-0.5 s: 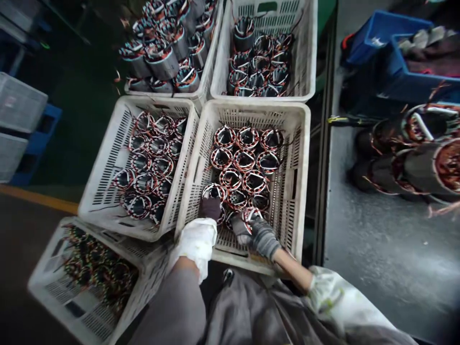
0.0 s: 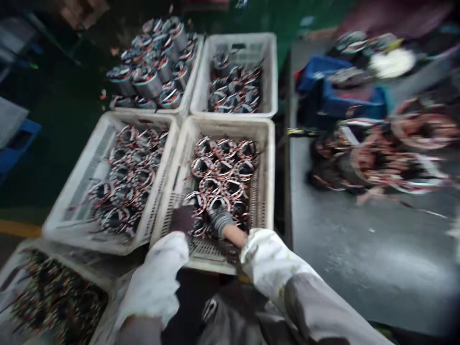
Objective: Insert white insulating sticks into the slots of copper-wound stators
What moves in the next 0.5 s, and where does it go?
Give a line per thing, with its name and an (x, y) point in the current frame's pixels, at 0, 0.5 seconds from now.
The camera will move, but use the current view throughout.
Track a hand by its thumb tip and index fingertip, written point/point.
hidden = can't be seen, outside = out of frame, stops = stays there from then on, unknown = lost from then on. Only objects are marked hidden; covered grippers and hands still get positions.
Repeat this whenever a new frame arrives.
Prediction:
right hand: (199, 219)/(202, 213) (343, 265)/(335, 250)

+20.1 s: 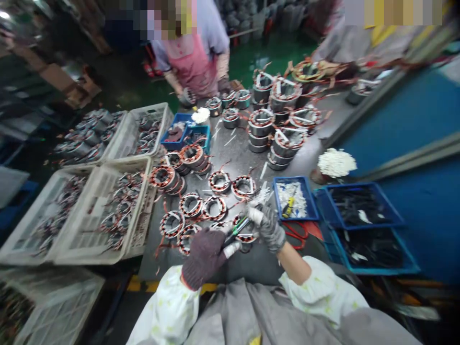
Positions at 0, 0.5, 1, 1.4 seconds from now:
left hand: (235, 244)/(226, 243) (238, 248)/(241, 250) (169, 260)/(163, 254) (186, 238)/(180, 223)

